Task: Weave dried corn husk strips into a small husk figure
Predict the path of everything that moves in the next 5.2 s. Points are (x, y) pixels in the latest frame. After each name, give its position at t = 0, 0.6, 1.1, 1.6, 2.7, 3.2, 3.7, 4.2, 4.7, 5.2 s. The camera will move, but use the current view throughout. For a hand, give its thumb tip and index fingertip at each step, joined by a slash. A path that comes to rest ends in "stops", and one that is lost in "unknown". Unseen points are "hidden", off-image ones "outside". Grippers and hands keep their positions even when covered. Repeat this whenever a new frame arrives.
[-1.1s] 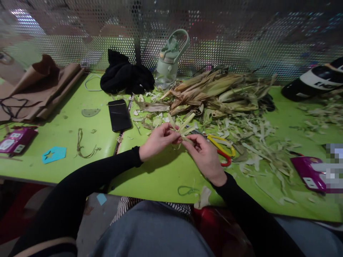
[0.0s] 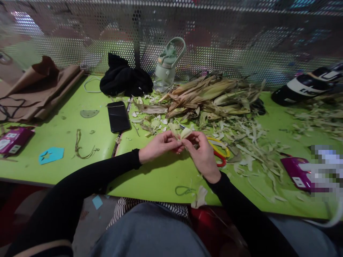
woven corn husk strip figure: (181, 138) (177, 140) (179, 139) (177, 147) (180, 146) (181, 146) (180, 149) (181, 147) (180, 146) (184, 142)
left hand: (186, 142)/(180, 141) (181, 143)/(180, 144) (181, 141)/(181, 147) (183, 147)/(183, 150) (182, 150)/(184, 147) (183, 150)/(185, 149) (182, 154)/(183, 153) (183, 152)/(184, 149) (185, 150)/(185, 150) (185, 148)/(183, 141)
right hand: (182, 139)/(187, 137) (182, 143)/(178, 141) (184, 141)/(180, 137) (182, 147)/(176, 145) (186, 146)/(180, 145) (185, 146)/(182, 145) (184, 150)/(181, 152) (185, 147)/(180, 147) (185, 145)/(182, 147) (188, 138)/(187, 141)

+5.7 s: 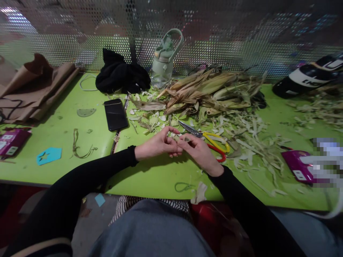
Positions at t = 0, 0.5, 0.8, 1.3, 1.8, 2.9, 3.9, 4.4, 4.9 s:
woven corn husk strip figure: (179, 140) (187, 142) (183, 146) (178, 135) (179, 139) (187, 160) (175, 129) (177, 133) (177, 136)
left hand: (183, 150)/(180, 135) (182, 155)/(186, 142) (186, 156)/(188, 149) (181, 139)/(178, 136) (183, 143)/(179, 139) (190, 158)/(186, 165) (175, 131)/(170, 126) (177, 136)/(170, 141) (177, 140)/(172, 143)
right hand: (177, 140)/(179, 147) (188, 133)/(190, 139) (183, 136)/(186, 137) (180, 140)/(181, 146) (184, 136)/(187, 145) (181, 138)/(183, 145) (170, 135)/(173, 133) (173, 134)/(175, 131) (176, 132)/(176, 133)

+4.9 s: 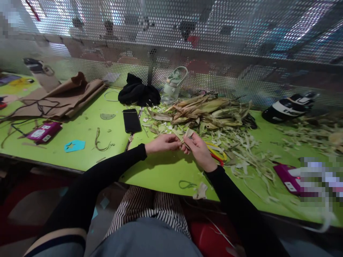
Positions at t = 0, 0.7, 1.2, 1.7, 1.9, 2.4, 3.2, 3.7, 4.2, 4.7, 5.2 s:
woven corn husk strip figure: (182, 141) (179, 141) (186, 144) (184, 142) (185, 141) (184, 141) (185, 146) (187, 147) (187, 143) (185, 145) (184, 148)
left hand: (182, 144)/(178, 146) (181, 146)/(181, 147) (185, 144)/(183, 148) (184, 140)/(179, 146) (185, 139)/(182, 143) (186, 140)/(182, 143) (188, 152)/(182, 151) (190, 153)/(184, 156) (187, 145)/(182, 143) (182, 142)/(182, 143) (183, 150)/(185, 152)
right hand: (182, 136)/(181, 139) (181, 140)/(181, 142) (185, 136)/(187, 142) (185, 135)/(184, 140) (187, 133)/(185, 139) (188, 135)/(181, 136) (188, 138)/(185, 144) (187, 138)/(187, 147) (196, 135)/(190, 141) (189, 138)/(187, 140) (185, 141)/(185, 142)

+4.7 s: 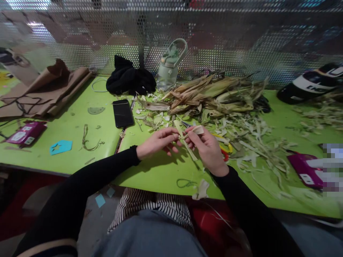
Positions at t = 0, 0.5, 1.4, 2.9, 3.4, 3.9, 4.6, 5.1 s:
woven corn husk strip figure: (183, 138) (182, 143) (181, 139) (178, 131) (176, 130) (179, 127) (175, 134) (178, 135)
left hand: (179, 135)/(180, 136) (181, 145)/(183, 147) (177, 141)/(178, 139) (178, 133)/(176, 135) (173, 129)/(175, 132) (175, 138)/(180, 123) (174, 137)/(173, 132) (180, 140)/(177, 135)
right hand: (188, 131)/(186, 132) (183, 135)/(183, 136) (184, 134)/(187, 131) (182, 138)/(182, 136) (182, 136)/(183, 136) (181, 135)/(184, 136) (176, 140)/(176, 141) (179, 136)/(182, 136)

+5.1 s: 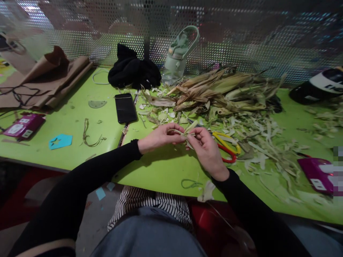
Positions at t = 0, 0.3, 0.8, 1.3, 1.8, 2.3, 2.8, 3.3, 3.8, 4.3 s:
woven corn husk strip figure: (185, 134) (183, 136) (185, 137) (182, 130) (180, 130) (188, 141) (185, 133) stops
left hand: (187, 139)/(184, 133) (185, 134)/(183, 131) (188, 138)/(182, 136) (182, 129)/(177, 128) (181, 132)/(179, 130) (192, 148)/(185, 141) (186, 134)/(182, 132) (185, 133)/(183, 130) (186, 136)/(186, 133) (186, 139)/(185, 134)
right hand: (186, 135)/(189, 135) (184, 138)/(185, 136) (186, 137)/(186, 137) (184, 137)/(193, 129) (182, 144)/(178, 143) (192, 136)/(194, 134) (189, 135)/(191, 135) (186, 138)/(188, 133) (187, 138)/(185, 136) (186, 135)/(190, 131)

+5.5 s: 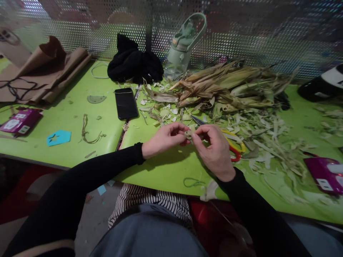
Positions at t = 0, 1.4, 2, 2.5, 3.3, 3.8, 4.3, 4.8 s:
left hand: (188, 136)/(190, 132) (190, 135)/(188, 134) (192, 138)/(188, 133) (190, 138)/(187, 135) (189, 139)/(183, 139) (193, 140)/(188, 137) (189, 135)/(183, 134) (189, 134)/(187, 135)
right hand: (193, 133)/(195, 135) (195, 138)/(196, 140) (193, 134)/(194, 134) (191, 135)/(194, 131) (186, 137)/(186, 135) (189, 136)/(188, 131) (192, 133)/(192, 131) (193, 133)/(196, 130)

